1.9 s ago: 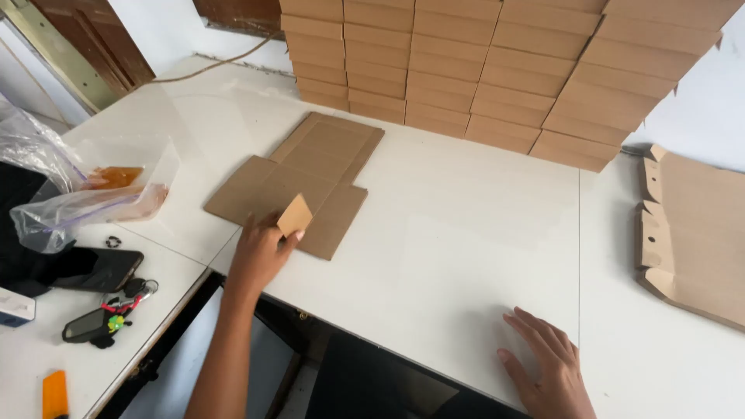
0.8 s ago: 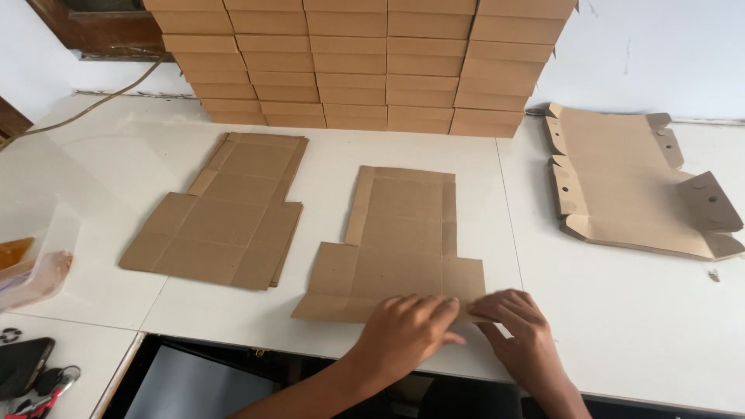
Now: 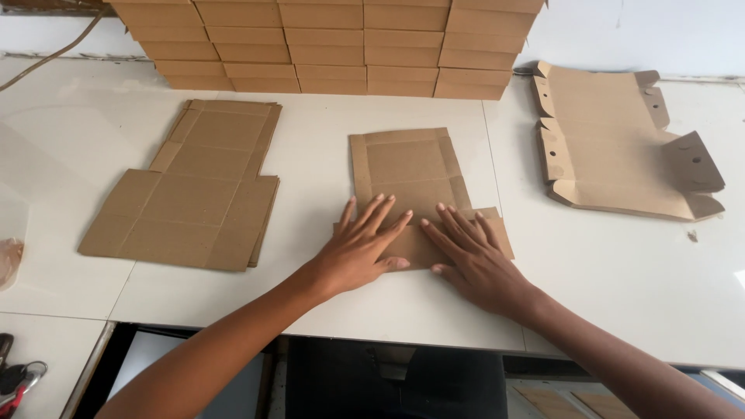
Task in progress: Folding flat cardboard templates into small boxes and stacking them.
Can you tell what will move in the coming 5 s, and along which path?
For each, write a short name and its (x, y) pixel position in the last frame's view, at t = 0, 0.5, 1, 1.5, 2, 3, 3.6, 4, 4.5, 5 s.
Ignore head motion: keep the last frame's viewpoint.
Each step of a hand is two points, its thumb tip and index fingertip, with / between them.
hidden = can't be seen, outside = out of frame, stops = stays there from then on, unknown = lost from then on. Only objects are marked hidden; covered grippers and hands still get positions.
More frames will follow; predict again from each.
brown cardboard box template: (414, 206) (408, 192) stops
left hand: (409, 262)/(411, 213) (413, 238)/(404, 191) (409, 241)/(403, 184) (421, 245)/(405, 186) (398, 241)/(399, 184) (384, 224)/(393, 190) (413, 251)/(419, 206) (420, 249)/(429, 212) (393, 221)/(399, 189) (393, 258)/(402, 206)
right hand: (429, 267)/(421, 223) (407, 240)/(397, 202) (412, 238)/(400, 197) (409, 237)/(402, 198) (409, 241)/(402, 196) (413, 262)/(406, 195) (438, 255)/(426, 194) (423, 257)/(418, 198) (431, 259)/(419, 200) (432, 258)/(429, 208)

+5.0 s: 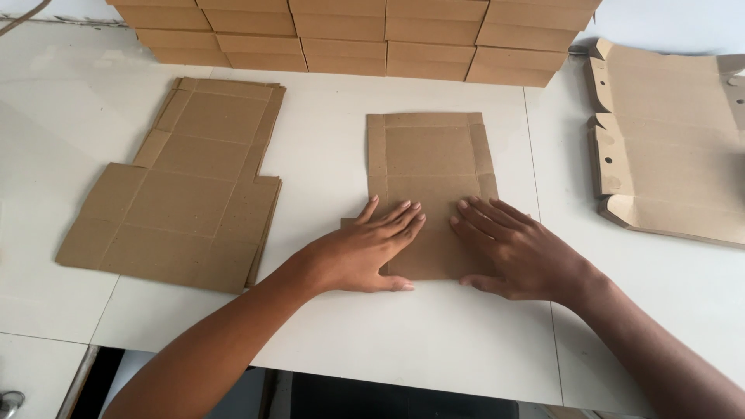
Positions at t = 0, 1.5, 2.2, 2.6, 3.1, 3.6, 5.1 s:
brown cardboard box template: (433, 203) (434, 184) (430, 179) stops
left hand: (413, 288)/(425, 222) (373, 200)/(370, 168) (403, 227)/(393, 170) (417, 227)/(408, 178) (399, 203)/(389, 153) (406, 224)/(389, 153) (314, 124)/(336, 131)
right hand: (458, 284)/(456, 223) (511, 206)/(511, 165) (401, 216)/(396, 172) (450, 206)/(452, 163) (450, 209)/(452, 163) (399, 217)/(396, 166) (472, 203)/(470, 189)

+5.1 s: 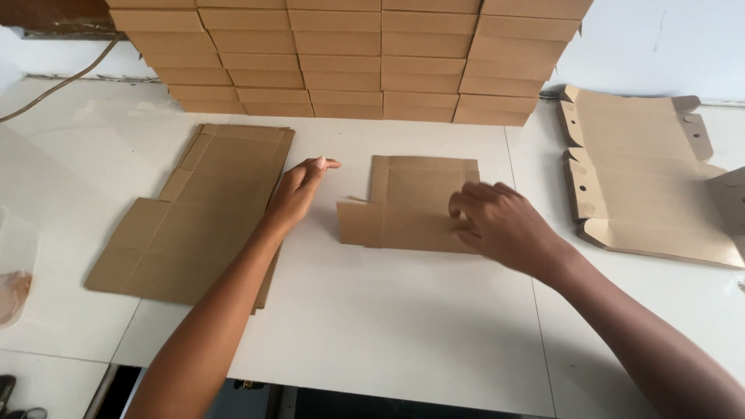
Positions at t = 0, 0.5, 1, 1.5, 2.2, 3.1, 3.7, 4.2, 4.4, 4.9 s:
brown cardboard box template: (423, 207) (421, 237) (410, 251) (415, 250) (420, 258) (420, 263) (421, 263) (424, 258) (424, 251) (418, 254)
left hand: (320, 164)/(338, 169) (380, 220)/(386, 194) (366, 214)/(366, 179) (376, 184)/(361, 153) (377, 197)/(366, 169) (396, 198)/(385, 174) (366, 179)/(361, 179) (371, 168)/(369, 165) (360, 160)/(358, 149) (405, 223)/(400, 190)
right hand: (460, 229)/(458, 216) (439, 332)/(400, 252) (433, 336)/(388, 306) (416, 331)/(394, 293) (404, 179)/(403, 168) (418, 203)/(410, 171) (427, 183)/(426, 173) (440, 162)/(439, 161) (447, 165)/(443, 166) (442, 211)/(433, 215)

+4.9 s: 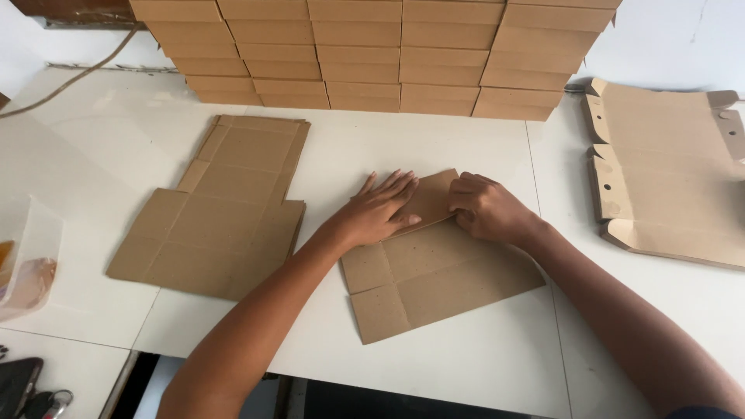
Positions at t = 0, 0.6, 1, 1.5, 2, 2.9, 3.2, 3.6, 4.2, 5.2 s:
brown cardboard box template: (435, 250) (437, 257) (435, 256) (439, 256) (435, 252) (424, 240) (431, 286) (435, 279) (431, 271) (432, 270)
left hand: (424, 219)/(419, 185) (425, 230)/(414, 179) (405, 242)/(396, 181) (419, 239)/(421, 197) (398, 242)/(413, 191) (368, 157)/(377, 140) (363, 174)/(368, 163) (362, 177)/(364, 166) (367, 184)/(360, 167) (353, 181)/(363, 158)
right hand: (461, 207)/(452, 211) (430, 214)/(432, 178) (409, 224)/(406, 188) (446, 222)/(449, 184) (461, 243)/(454, 176) (427, 277)/(406, 233) (417, 279)/(404, 250) (396, 221)/(386, 184) (397, 213)/(393, 177) (382, 228)/(368, 198)

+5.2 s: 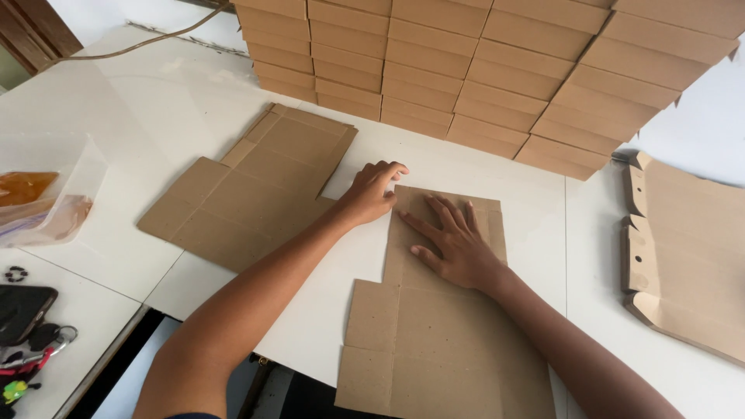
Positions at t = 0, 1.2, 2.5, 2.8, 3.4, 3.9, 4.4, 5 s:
left hand: (389, 196)/(404, 177) (390, 193)/(403, 173) (408, 194)/(414, 168) (412, 200)/(424, 183) (411, 198)/(420, 184) (410, 192)/(415, 188) (404, 195)/(411, 187) (406, 203)/(407, 198)
right hand: (411, 248)/(402, 215) (412, 249)/(403, 215) (413, 252)/(403, 215) (425, 235)/(420, 208) (425, 223)/(424, 198) stops

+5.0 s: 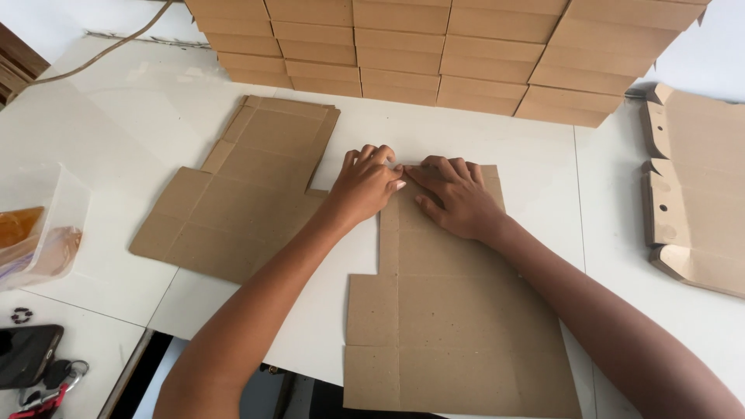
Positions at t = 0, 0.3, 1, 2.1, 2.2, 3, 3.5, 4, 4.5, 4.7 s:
left hand: (397, 182)/(399, 176) (408, 191)/(400, 169) (401, 186)/(398, 168) (398, 189)/(396, 190) (385, 179)/(390, 179) (392, 181)/(394, 168) (375, 192)/(377, 181) (397, 189)/(397, 167) (406, 195)/(406, 166) (408, 198)/(405, 170)

